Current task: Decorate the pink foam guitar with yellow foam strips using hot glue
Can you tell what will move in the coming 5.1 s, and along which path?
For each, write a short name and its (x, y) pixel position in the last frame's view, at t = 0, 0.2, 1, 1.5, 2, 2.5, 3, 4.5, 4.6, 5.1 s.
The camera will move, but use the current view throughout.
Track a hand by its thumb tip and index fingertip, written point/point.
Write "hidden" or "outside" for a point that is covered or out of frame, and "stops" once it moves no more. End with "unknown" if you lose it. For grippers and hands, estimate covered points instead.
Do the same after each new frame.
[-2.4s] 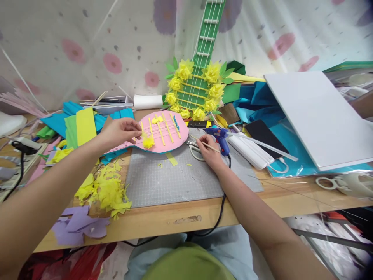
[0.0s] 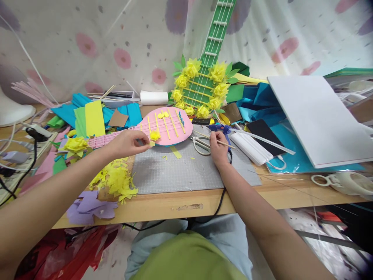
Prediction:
thin wooden stick: (218, 142) (218, 142) (217, 143) (189, 147) (187, 146) (189, 143) (191, 144) (193, 150) (199, 144) (214, 137)
left hand: (151, 146)/(147, 146) (148, 143)/(145, 144) (153, 141)/(150, 141) (153, 139)/(153, 137) (154, 139)/(154, 137) (150, 140)/(150, 138) (149, 138)/(151, 135) (152, 138)/(150, 130) (153, 138)/(151, 130) (157, 139)/(153, 128)
right hand: (212, 132)/(212, 139) (213, 132)/(212, 139) (212, 132)/(208, 144) (180, 139)/(180, 147) (181, 138)/(179, 146) (186, 133)/(183, 143) (189, 134)/(186, 144) (189, 143)/(186, 150) (198, 137)/(194, 144) (216, 128)/(210, 135)

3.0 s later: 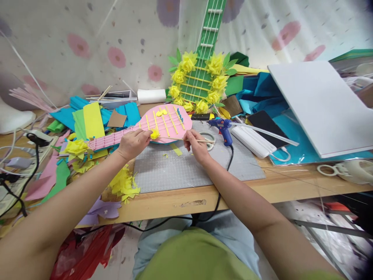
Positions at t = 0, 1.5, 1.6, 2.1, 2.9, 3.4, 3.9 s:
thin wooden stick: (190, 140) (192, 147) (199, 140) (214, 132) (204, 128) (197, 125) (199, 125)
left hand: (149, 137)/(150, 134) (151, 137)/(149, 128) (152, 136)/(150, 128) (156, 138)/(151, 127) (132, 112)/(133, 115) (154, 130)/(155, 131) (156, 128)/(155, 123)
right hand: (188, 130)/(186, 141) (188, 139)/(186, 147) (197, 133)/(194, 141) (215, 123)/(210, 130) (201, 132)/(200, 126) (205, 137)/(196, 133) (205, 137)/(197, 134)

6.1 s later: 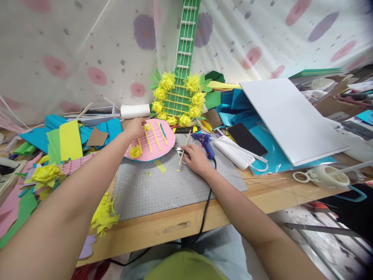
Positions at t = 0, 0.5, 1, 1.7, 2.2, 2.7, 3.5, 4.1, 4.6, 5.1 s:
small yellow foam petal: (146, 127) (146, 127) (146, 127) (139, 128) (135, 132) (152, 145) (160, 148) (160, 149) (161, 149) (156, 149)
right hand: (185, 154)/(181, 148) (187, 154)/(181, 148) (187, 154)/(181, 150) (187, 154)/(181, 150) (183, 156)/(179, 153) (172, 152)/(169, 148) (162, 151)/(165, 146) (162, 151)/(165, 148) (163, 150)/(164, 149) (189, 155)/(188, 152)

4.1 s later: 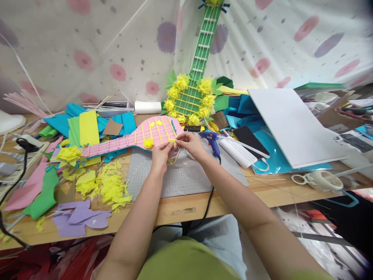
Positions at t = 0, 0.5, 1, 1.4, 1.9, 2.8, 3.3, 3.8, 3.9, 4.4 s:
small yellow foam petal: (173, 141) (173, 141) (169, 140) (165, 141) stops
white-handled scissors: (189, 152) (189, 152) (189, 152) (197, 151) (201, 146) (174, 152) stops
left hand: (175, 142)/(174, 143) (174, 142)/(173, 142) (171, 140)/(168, 142) (165, 141)/(162, 143) (164, 140)/(163, 140) (163, 139)/(164, 138) (163, 142)/(166, 141) stops
right hand: (175, 142)/(177, 140) (175, 142)/(176, 141) (196, 150)/(195, 147) (199, 155)/(202, 152) (202, 154)/(205, 151) (170, 162)/(177, 154) stops

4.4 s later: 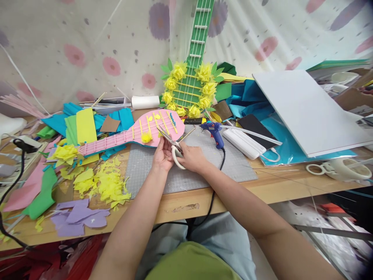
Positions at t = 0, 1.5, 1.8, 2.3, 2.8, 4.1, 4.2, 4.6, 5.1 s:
white-handled scissors: (174, 145) (174, 145) (174, 145) (180, 143) (180, 145) (182, 145) (182, 145) (183, 146) (188, 144)
right hand: (169, 156)/(179, 149) (169, 155)/(179, 149) (170, 155)/(179, 149) (175, 153)/(182, 149) (175, 155)/(182, 150) (178, 157)/(185, 152) (178, 156)/(186, 152) (180, 156)/(186, 152) (185, 152)/(192, 151)

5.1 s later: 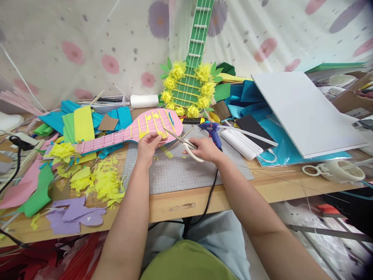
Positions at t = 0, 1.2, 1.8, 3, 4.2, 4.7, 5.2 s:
small yellow foam petal: (163, 135) (178, 137) (180, 142) (170, 130) stops
white-handled scissors: (185, 143) (188, 151) stops
blue hot glue gun: (212, 131) (212, 131) (212, 131) (210, 128) (198, 130) stops
left hand: (164, 135)/(160, 136) (182, 137)/(177, 139) (182, 141)/(179, 135) (167, 128)/(167, 128) (171, 130)/(168, 125) stops
right hand: (183, 151)/(190, 151) (181, 141)/(183, 136) (181, 143)/(184, 141) (204, 134)/(210, 134) (192, 135)/(195, 141) stops

